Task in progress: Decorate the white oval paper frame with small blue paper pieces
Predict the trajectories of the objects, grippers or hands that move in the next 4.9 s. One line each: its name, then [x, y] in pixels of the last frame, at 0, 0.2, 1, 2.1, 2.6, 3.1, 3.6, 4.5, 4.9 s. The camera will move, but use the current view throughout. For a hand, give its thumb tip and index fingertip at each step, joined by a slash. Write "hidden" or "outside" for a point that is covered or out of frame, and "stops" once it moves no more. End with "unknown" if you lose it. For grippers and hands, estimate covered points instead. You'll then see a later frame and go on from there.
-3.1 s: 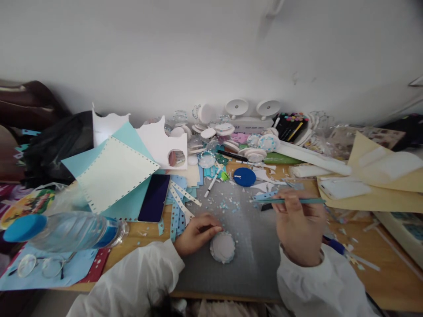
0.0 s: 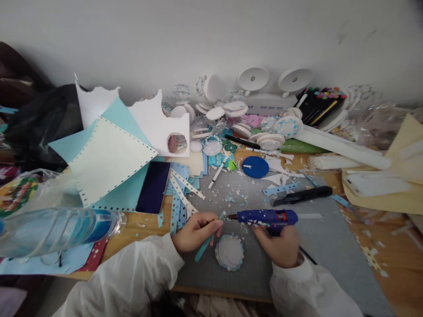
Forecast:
teal tweezers: [208, 240] [207, 241] [207, 241] [206, 243] [206, 244] [209, 240] [219, 239] [249, 208] [248, 207]
blue hot glue gun: [268, 218] [270, 218] [267, 217] [313, 225] [326, 229] [344, 235] stops
left hand: [223, 221]/[217, 237] [224, 222]/[216, 238] [224, 223]/[216, 239] [222, 223]/[214, 239] [221, 222]/[216, 240] [217, 215]/[220, 230] [214, 211]/[216, 221] [224, 229]/[226, 232] [223, 239]/[221, 241]
right hand: [257, 220]/[265, 227] [259, 222]/[266, 232] [260, 220]/[266, 228] [290, 218]/[306, 220] unknown

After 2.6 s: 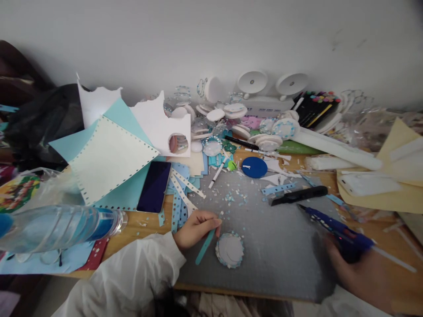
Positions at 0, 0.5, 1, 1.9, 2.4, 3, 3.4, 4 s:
teal tweezers: [208, 241] [211, 238] [221, 236] [249, 207] [248, 206] [244, 211] stops
blue hot glue gun: [324, 227] [340, 232] stops
left hand: [223, 220]/[217, 238] [219, 213]/[221, 228] [215, 209]/[217, 219] [225, 227]/[227, 230] [224, 237]/[222, 239] [227, 231]/[225, 236] stops

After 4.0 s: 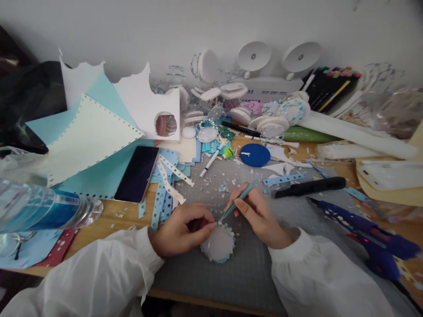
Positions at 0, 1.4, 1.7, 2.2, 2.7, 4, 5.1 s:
teal tweezers: [237, 203] [239, 205] [237, 206] [239, 195] [240, 193] [263, 193] [261, 209]
left hand: [214, 225]/[212, 231] [217, 227]/[221, 231] [217, 229]/[221, 231] [218, 231]/[222, 233] [219, 232]/[224, 230] [213, 224]/[222, 214] [215, 225]/[223, 210]
right hand: [236, 198]/[235, 201] [240, 196]/[235, 201] [238, 201]/[233, 205] [243, 187]/[239, 189] [243, 187]/[241, 190] [261, 192]/[260, 190] [249, 210]/[257, 208]

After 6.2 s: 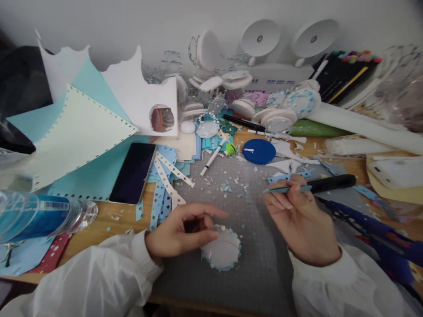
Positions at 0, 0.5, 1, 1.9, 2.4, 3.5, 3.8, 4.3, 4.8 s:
teal tweezers: [288, 189] [300, 174] [255, 209] [251, 210] [250, 212] [249, 214] [249, 218] stops
white oval paper frame with blue bits: [221, 247] [219, 258] [226, 242] [224, 253] [218, 258] stops
left hand: [220, 236]/[227, 218] [221, 251]/[232, 236] [221, 241]/[224, 222] [220, 236]/[229, 228] [219, 229]/[224, 229] [212, 224]/[218, 218] [211, 221]/[212, 214] [210, 216]/[210, 213] [210, 216]/[208, 214]
right hand: [291, 185]/[295, 190] [312, 174]/[311, 177] [253, 208]/[260, 206] [252, 209]/[259, 208] [251, 213]/[257, 211] [246, 220]/[257, 217] [243, 225]/[254, 220] [240, 228]/[250, 223] [239, 227]/[250, 223]

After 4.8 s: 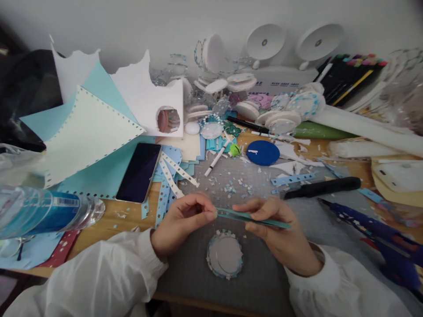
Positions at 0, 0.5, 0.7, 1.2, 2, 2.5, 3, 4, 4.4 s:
teal tweezers: [253, 218] [252, 221] [252, 223] [255, 228] [254, 230] [252, 236] [248, 248] [245, 250] [237, 252]
left hand: [216, 215]/[213, 213] [215, 216]/[213, 216] [216, 219]/[215, 221] [218, 222]/[214, 222] [218, 219]/[218, 213] [220, 219]/[214, 220] [219, 217]/[214, 221] [213, 222]/[221, 220] [211, 220]/[220, 220]
right hand: [245, 226]/[256, 222] [247, 218]/[256, 223] [248, 218]/[257, 225] [254, 229]/[260, 233] [250, 235]/[257, 237] [248, 239]/[247, 243] [246, 251]/[238, 255] [244, 253]/[227, 248] [239, 257]/[223, 253]

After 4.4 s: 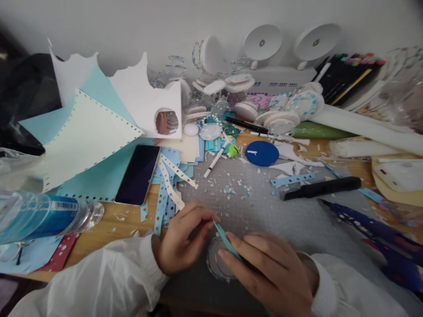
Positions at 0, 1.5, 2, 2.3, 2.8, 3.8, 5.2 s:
teal tweezers: [236, 254] [264, 237] [256, 226] [252, 222] [254, 233] [253, 254] [270, 196]
left hand: [211, 222]/[219, 222] [219, 226]/[222, 226] [215, 227]/[222, 224] [217, 226]/[218, 229] [213, 217]/[211, 221] [211, 226]/[210, 232] [206, 212]/[205, 220]
right hand: [239, 259]/[222, 255] [247, 239]/[244, 236] [240, 227]/[239, 222] [242, 226]/[243, 217] [241, 237]/[239, 236] [256, 261]/[236, 267] [274, 197]/[269, 196]

